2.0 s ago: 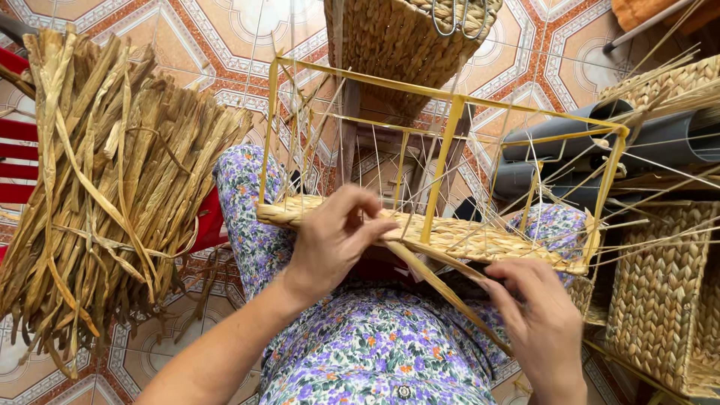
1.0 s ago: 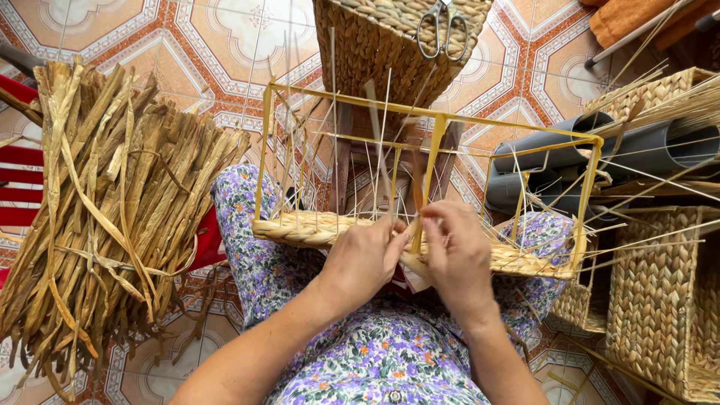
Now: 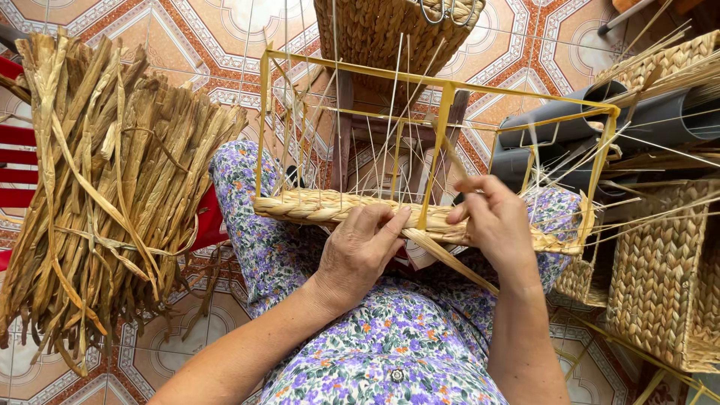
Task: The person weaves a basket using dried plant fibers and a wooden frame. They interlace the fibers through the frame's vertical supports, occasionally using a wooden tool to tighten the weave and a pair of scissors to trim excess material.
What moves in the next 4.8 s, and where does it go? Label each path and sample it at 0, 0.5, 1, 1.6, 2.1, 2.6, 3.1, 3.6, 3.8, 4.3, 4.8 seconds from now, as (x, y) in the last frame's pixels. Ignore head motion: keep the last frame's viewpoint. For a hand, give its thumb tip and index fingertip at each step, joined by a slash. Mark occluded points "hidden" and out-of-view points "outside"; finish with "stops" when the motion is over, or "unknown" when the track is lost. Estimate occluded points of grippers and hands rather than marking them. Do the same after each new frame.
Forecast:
left hand: (399, 245)/(406, 206) (396, 237)/(412, 212) (422, 244)/(431, 236) (433, 229)/(430, 221) (449, 237)/(453, 229) (441, 227)/(446, 224) (441, 224)/(442, 222) (453, 236)/(445, 229) (435, 231)/(436, 223) (464, 228)/(460, 225) (466, 221)/(466, 215)
right hand: (467, 192)/(456, 187) (499, 272)/(505, 267) (607, 300)/(554, 297) (509, 223)/(489, 223) (491, 249)/(498, 226) (556, 306)/(542, 277) (582, 376)/(566, 338) (549, 279)/(517, 262) (470, 250)/(459, 228) (472, 235)/(483, 224) (481, 246)/(488, 247)

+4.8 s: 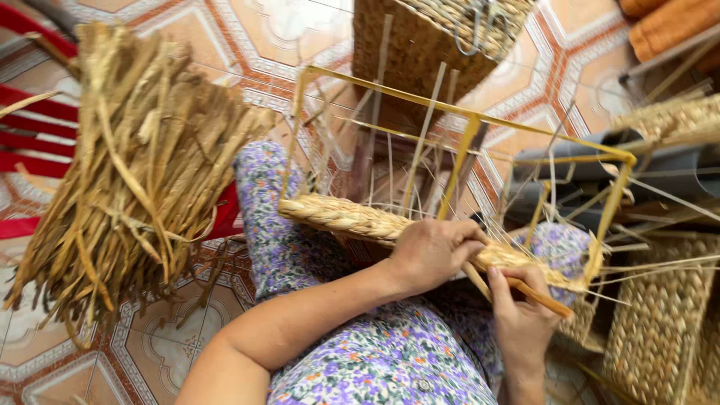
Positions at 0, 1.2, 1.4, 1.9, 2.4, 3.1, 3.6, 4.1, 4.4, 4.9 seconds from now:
dried fiber strand: hidden (108, 116) (123, 131) (253, 269) (588, 369) (484, 300) (489, 302) (506, 296) (480, 302) (497, 317)
left hand: (483, 244)/(484, 239) (100, 133)/(105, 136) (133, 134)/(126, 143) (357, 273)/(359, 258) (462, 283)/(469, 263) (455, 289)/(454, 277) (468, 261)/(461, 254) (486, 276)/(483, 266) (477, 269)/(477, 261) (472, 272)/(477, 264)
right hand: (493, 271)/(499, 273) (583, 266)/(585, 272) (582, 279)/(583, 285) (465, 304)/(468, 262) outside/(713, 392) (479, 272)/(482, 251) (505, 286)/(506, 276) (535, 307)/(535, 290) (490, 296)/(489, 282) (547, 275)/(542, 271)

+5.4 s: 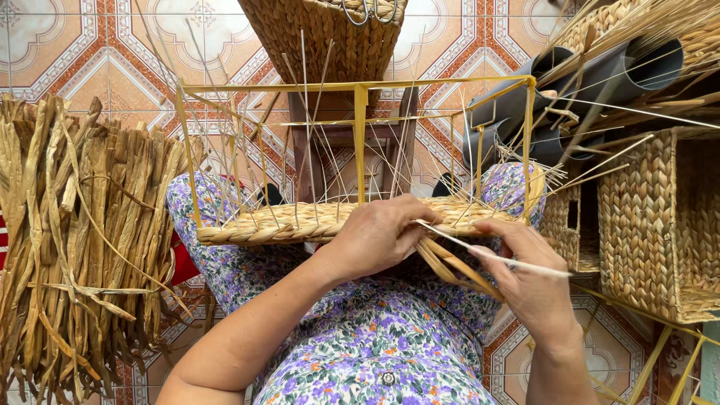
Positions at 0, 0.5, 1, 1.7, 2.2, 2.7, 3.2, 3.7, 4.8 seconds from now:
left hand: (431, 235)/(435, 224) (408, 231)/(400, 214) (442, 228)/(433, 219) (451, 218)/(447, 210) (456, 236)/(465, 220) (452, 229)/(460, 218) (454, 227)/(454, 214) (457, 232)/(453, 223) (464, 229)/(471, 220)
right hand: (476, 248)/(483, 226) (451, 277)/(469, 251) (479, 259)/(479, 241) (518, 250)/(494, 237) (478, 234)/(487, 216) (484, 239)/(501, 236) (456, 278)/(462, 264) (473, 234)/(473, 232) (517, 233)/(504, 223)

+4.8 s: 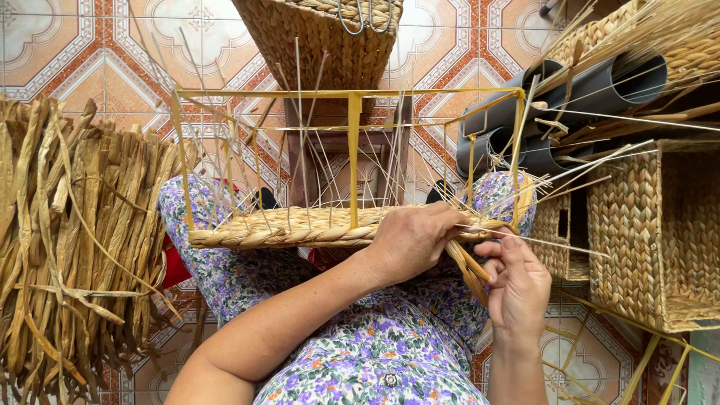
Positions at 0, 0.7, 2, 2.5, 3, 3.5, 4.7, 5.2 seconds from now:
partly woven basket on yellow frame: (354, 180) (379, 176) hidden (355, 190) (355, 190) (355, 190) (355, 190) (333, 184)
dried fiber strand: hidden hidden (32, 190) (206, 256) (311, 340) (274, 337) (304, 311) (471, 275)
left hand: (458, 233)/(465, 224) (405, 233)/(412, 213) (48, 180)/(45, 188) (218, 264)/(230, 253) (323, 280)/(327, 256) (378, 278)/(385, 260) (439, 279)/(441, 277) (436, 247)/(438, 234)
right hand: (510, 238)/(498, 227) (555, 228)/(544, 229) unknown

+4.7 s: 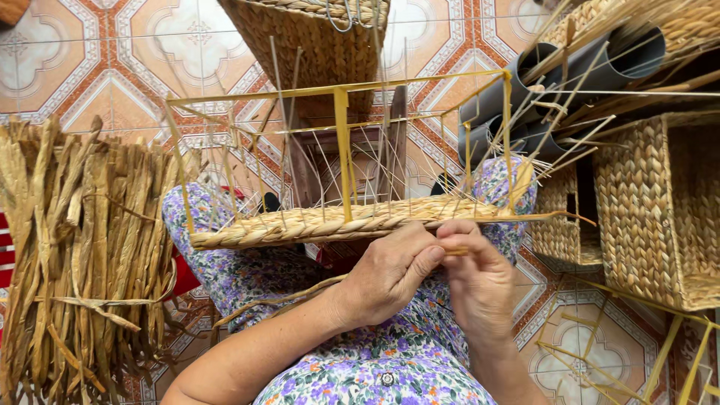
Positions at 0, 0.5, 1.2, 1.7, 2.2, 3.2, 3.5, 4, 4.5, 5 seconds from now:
partly woven basket on yellow frame: (347, 174) (333, 173) (332, 172) (330, 171) (331, 172) (331, 175) stops
dried fiber strand: (309, 291) (471, 252) (461, 259) (452, 249) hidden hidden hidden hidden hidden hidden
left hand: (438, 253)/(441, 251) (436, 227)/(436, 214) (428, 243)/(431, 234) (437, 220)/(431, 212) (452, 227)/(445, 218) (465, 222)/(471, 213) (448, 237)/(444, 212) (462, 216)/(462, 212) (473, 219)/(468, 211) (472, 223)/(477, 214)
right hand: (465, 261)/(458, 246) (653, 291)/(643, 276) (449, 227)/(446, 207) (459, 245)/(474, 235) (481, 231)/(479, 216) (478, 233)/(480, 217) (477, 220)/(479, 213) (462, 264)/(481, 237) (517, 231)/(514, 218) (523, 204)/(522, 195)

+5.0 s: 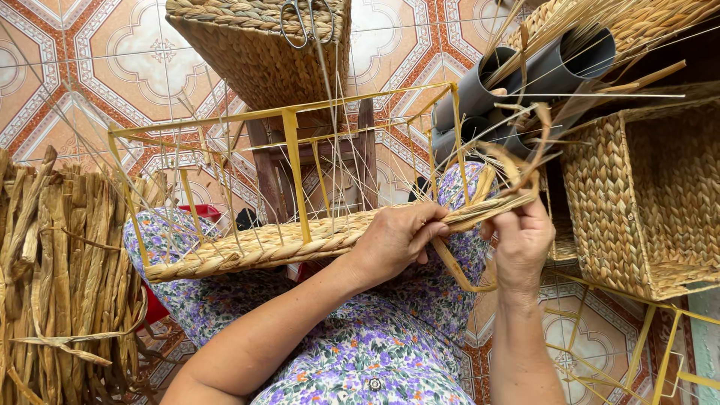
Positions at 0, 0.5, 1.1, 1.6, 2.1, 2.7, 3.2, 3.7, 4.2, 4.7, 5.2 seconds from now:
partly woven basket on yellow frame: (300, 189) (297, 188) (304, 187) (293, 186) (295, 188) (295, 189) (294, 190) (292, 190) (290, 188) (288, 186) (284, 189)
left hand: (446, 227)/(452, 218) (447, 220)/(444, 218) (456, 230)/(460, 218) (453, 209)/(456, 206) (451, 235)/(446, 213) (465, 220)/(455, 215) (465, 237)/(457, 231) (458, 223)/(449, 210) (456, 208)/(448, 188) (439, 232)/(455, 204) (443, 207)/(453, 195)
right hand: (496, 205)/(494, 196) (532, 221)/(530, 216) (481, 230)/(492, 212) (494, 228)/(495, 222) (467, 260)/(465, 251) (502, 224)/(501, 214) (484, 222)/(479, 207) (462, 193)/(463, 180) (464, 190)/(459, 176) (505, 202)/(497, 197) (478, 250)/(481, 225)

